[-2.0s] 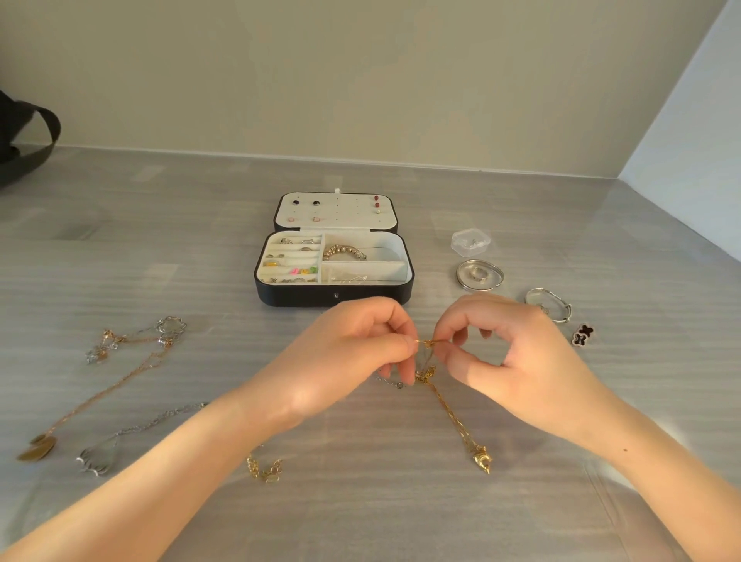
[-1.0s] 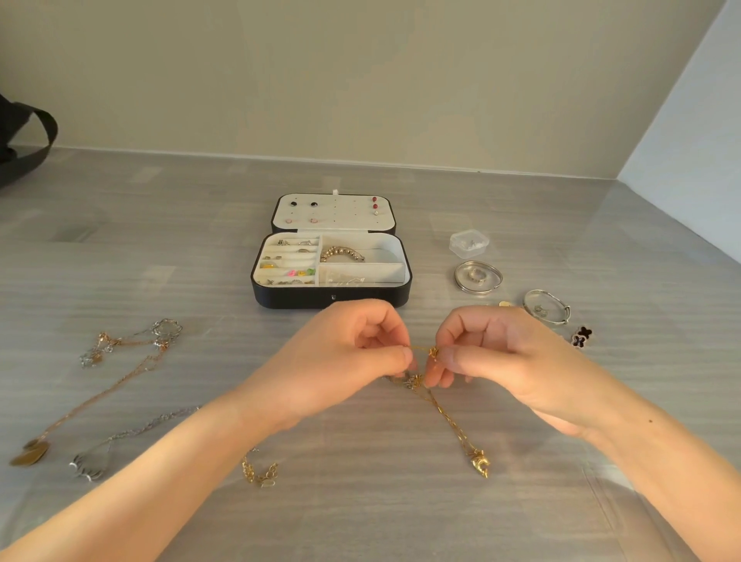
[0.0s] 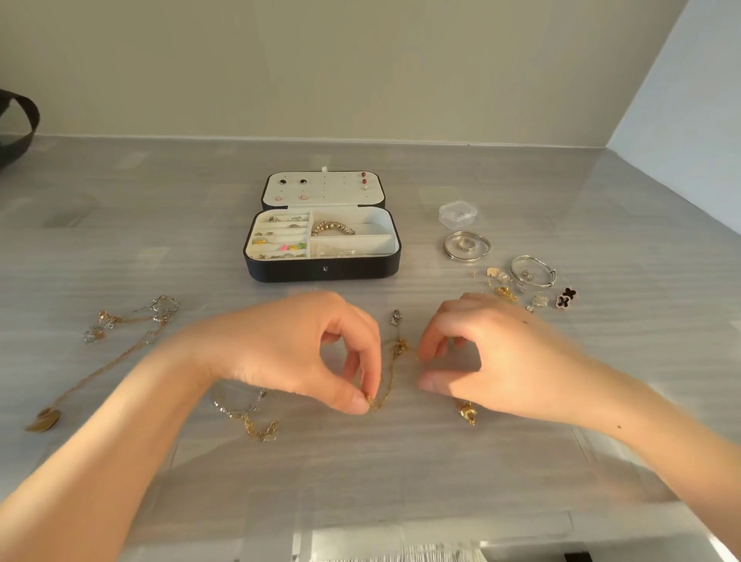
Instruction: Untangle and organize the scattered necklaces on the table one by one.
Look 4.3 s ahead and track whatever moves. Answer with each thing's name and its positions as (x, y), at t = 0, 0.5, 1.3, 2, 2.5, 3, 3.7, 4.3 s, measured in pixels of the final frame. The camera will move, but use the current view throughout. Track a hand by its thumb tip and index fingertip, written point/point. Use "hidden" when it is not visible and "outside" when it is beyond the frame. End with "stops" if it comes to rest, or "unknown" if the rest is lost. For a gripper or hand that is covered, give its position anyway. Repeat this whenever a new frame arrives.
gold chain necklace with round pendant: (401, 348) (425, 362) (407, 365) (408, 360) (406, 362) (395, 371) (407, 376) (419, 376)
thin silver necklace with small charms: (397, 330) (397, 330) (378, 360) (363, 356) (368, 360) (371, 354) (374, 355) (397, 362)
left hand: (375, 418)/(375, 407) (353, 401)/(364, 406) (375, 342)/(374, 347) (339, 300)/(341, 313) (337, 268)/(339, 282) (353, 273)/(359, 282) (367, 404)/(366, 406) (386, 370)/(374, 380)
right hand: (409, 378)/(419, 366) (468, 395)/(488, 400) (378, 355)/(381, 350) (377, 341)/(385, 344) (386, 341)/(398, 347) (407, 381)/(389, 362) (471, 403)/(498, 412) (379, 331)/(414, 328)

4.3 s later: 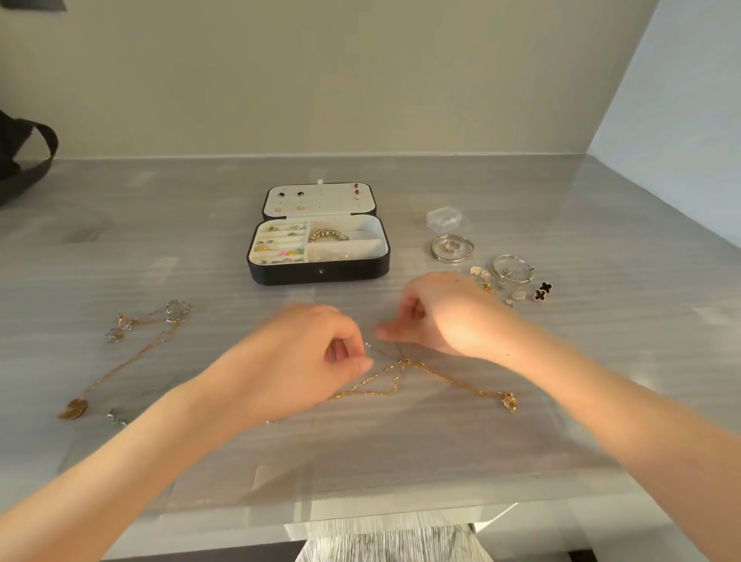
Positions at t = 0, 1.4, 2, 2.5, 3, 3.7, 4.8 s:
gold chain necklace with round pendant: (405, 363) (424, 379) (400, 372) (387, 361) (390, 347) (388, 360) (382, 362)
thin silver necklace with small charms: (387, 353) (418, 381) (402, 368) (391, 362) (391, 343) (403, 362) (402, 358)
left hand: (376, 358)/(365, 368) (392, 371)/(408, 325) (357, 315)/(357, 328) (352, 297)/(353, 314) (359, 288)/(360, 299) (392, 357)/(383, 339) (377, 338)/(389, 334)
right hand: (370, 325)/(403, 324) (473, 383)/(485, 384) (470, 374)/(489, 377) (450, 367)/(465, 356) (460, 316)/(459, 325) (381, 337)/(385, 342) (387, 332)/(388, 338)

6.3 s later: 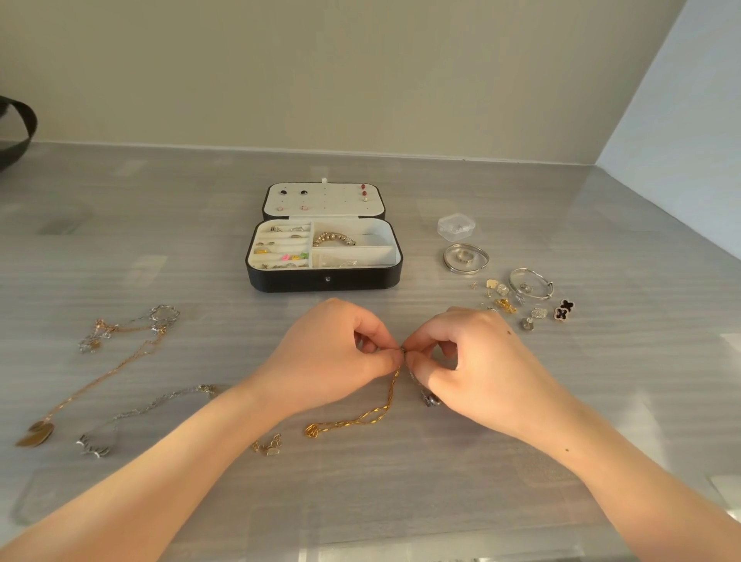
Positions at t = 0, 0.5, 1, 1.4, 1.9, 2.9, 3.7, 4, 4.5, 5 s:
gold chain necklace with round pendant: (396, 373) (398, 369) (395, 376) (406, 363) (411, 360) (409, 370) (500, 441) (500, 441) (500, 441) (520, 441)
thin silver necklace with small charms: (417, 380) (425, 387) (422, 383) (425, 381) (422, 376) (414, 366) (446, 371) (482, 366) (520, 384) (520, 384)
left hand: (410, 356)/(402, 364) (407, 356)/(402, 365) (408, 345)/(401, 361) (414, 338)/(409, 351) (410, 339)/(404, 349) (398, 340)/(396, 348) (415, 335)/(402, 353) (454, 328)/(441, 335) (463, 361)/(509, 354) (451, 342)/(490, 336)
right hand: (403, 356)/(392, 359) (410, 353)/(409, 362) (408, 359)/(406, 362) (416, 354)/(412, 357) (421, 353)/(419, 358) (434, 349)/(430, 351) (480, 391)/(459, 391) (495, 385)/(474, 385) (523, 406)/(493, 369) (496, 372)/(480, 360)

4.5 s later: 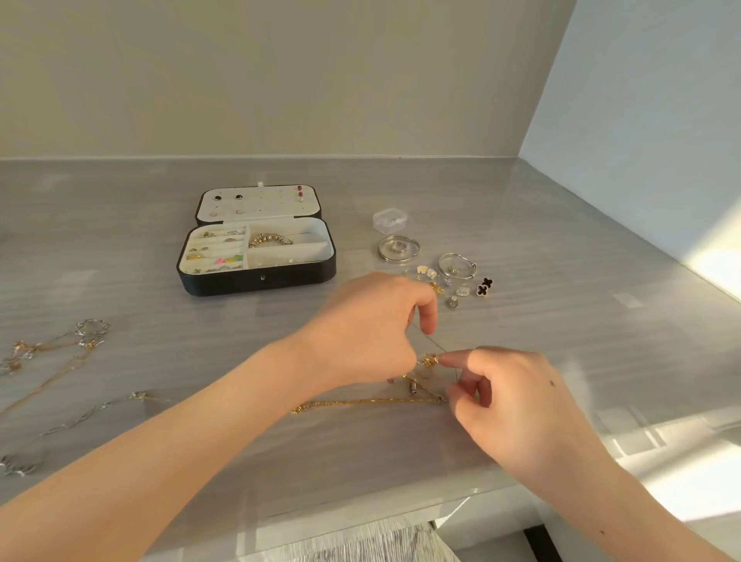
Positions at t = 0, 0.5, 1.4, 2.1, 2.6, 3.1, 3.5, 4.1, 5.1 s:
gold chain necklace with round pendant: (417, 400) (420, 395) (437, 391) (428, 393) (399, 366) stops
thin silver necklace with small charms: (440, 353) (440, 353) (420, 365) (404, 343) (404, 343) (406, 342) (426, 362) (434, 359) (422, 322)
left hand: (390, 339)/(428, 328) (382, 324)/(415, 314) (411, 321)/(401, 319) (386, 387)/(394, 390) (423, 384)/(414, 372) (408, 367)/(403, 369) (373, 332)/(372, 340) (376, 314)/(375, 323) (420, 348)/(422, 337)
right hand: (444, 372)/(418, 343) (422, 346)/(409, 338) (501, 294)/(492, 300) (508, 379)/(504, 386) (376, 302)/(382, 290) (372, 276)/(377, 291) (456, 282)/(458, 297) (499, 286)/(497, 305) (427, 243)/(428, 263)

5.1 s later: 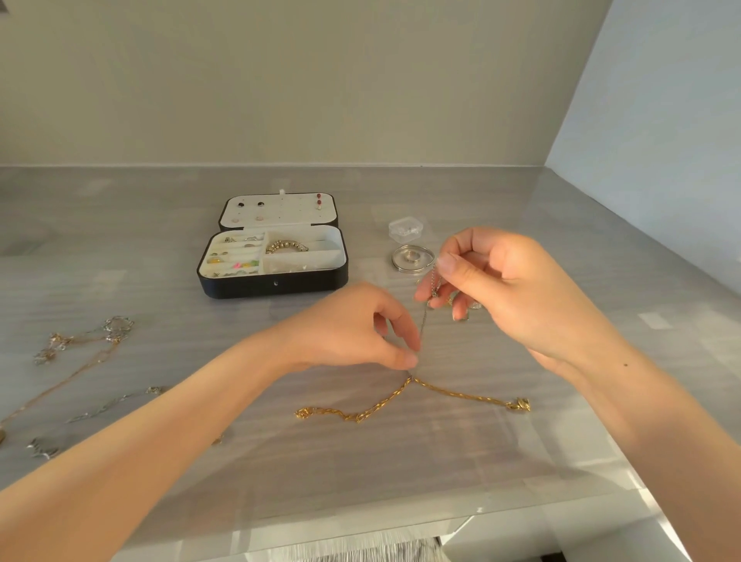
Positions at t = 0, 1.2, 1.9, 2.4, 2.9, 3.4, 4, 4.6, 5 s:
gold chain necklace with round pendant: (412, 380) (412, 380) (412, 380) (412, 380) (412, 380) (393, 386) (381, 383) (374, 362) (370, 357)
thin silver necklace with small charms: (421, 336) (392, 347) (387, 348) (397, 342) (393, 367) stops
left hand: (425, 360)/(427, 349) (373, 340)/(365, 346) (367, 344)/(360, 350) (370, 344)/(359, 349) (375, 341)/(361, 349) (361, 383)/(357, 393) (320, 363)/(313, 380) (309, 337)/(308, 353) (307, 333)/(305, 344)
right hand: (433, 256)/(432, 276) (383, 270)/(382, 276) (369, 328)/(371, 324) (423, 302)/(428, 311) (430, 425)/(438, 430) (436, 364)/(436, 367) (445, 350)/(446, 353) (438, 329)/(438, 330) (432, 333)/(434, 335)

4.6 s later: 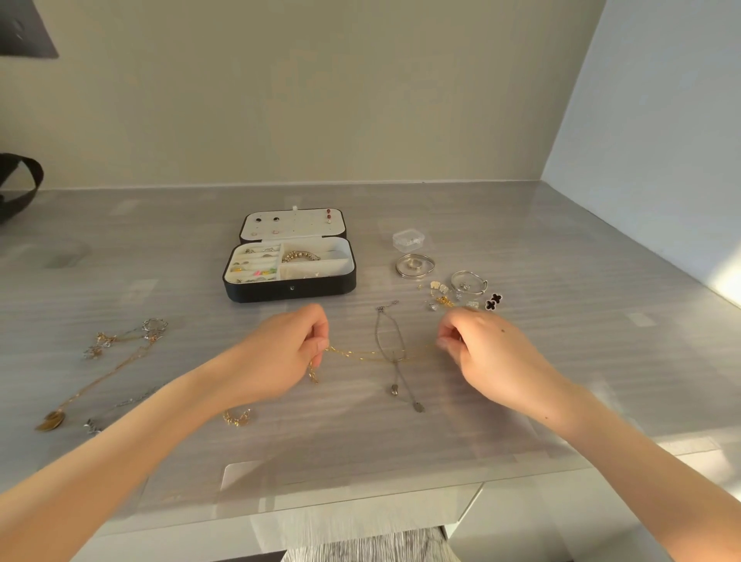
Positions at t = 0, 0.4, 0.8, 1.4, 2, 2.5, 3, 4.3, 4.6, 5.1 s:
gold chain necklace with round pendant: (380, 356) (377, 352) (386, 351) (396, 358) (393, 361) (392, 358) (415, 342) (387, 301) (386, 307) (371, 339)
thin silver necklace with small charms: (394, 357) (394, 357) (391, 346) (395, 350) (398, 353) (398, 353) (398, 353) (411, 348) (412, 349) (412, 342)
left hand: (322, 334)/(322, 347) (320, 331)/(318, 341) (372, 332)/(362, 327) (379, 334)/(377, 342) (371, 318)/(372, 333) (366, 306)/(364, 320) (398, 352)/(388, 353) (344, 302)/(343, 302) (350, 289)/(347, 291) (367, 319)/(376, 306)
right hand: (437, 326)/(438, 328) (432, 330)/(434, 332) (388, 404)/(400, 397) (433, 365)/(442, 379) (419, 366)/(426, 366) (398, 332)/(397, 337) (396, 320)/(397, 324) (427, 301)/(428, 309) (417, 297)/(417, 304) (408, 285)/(407, 294)

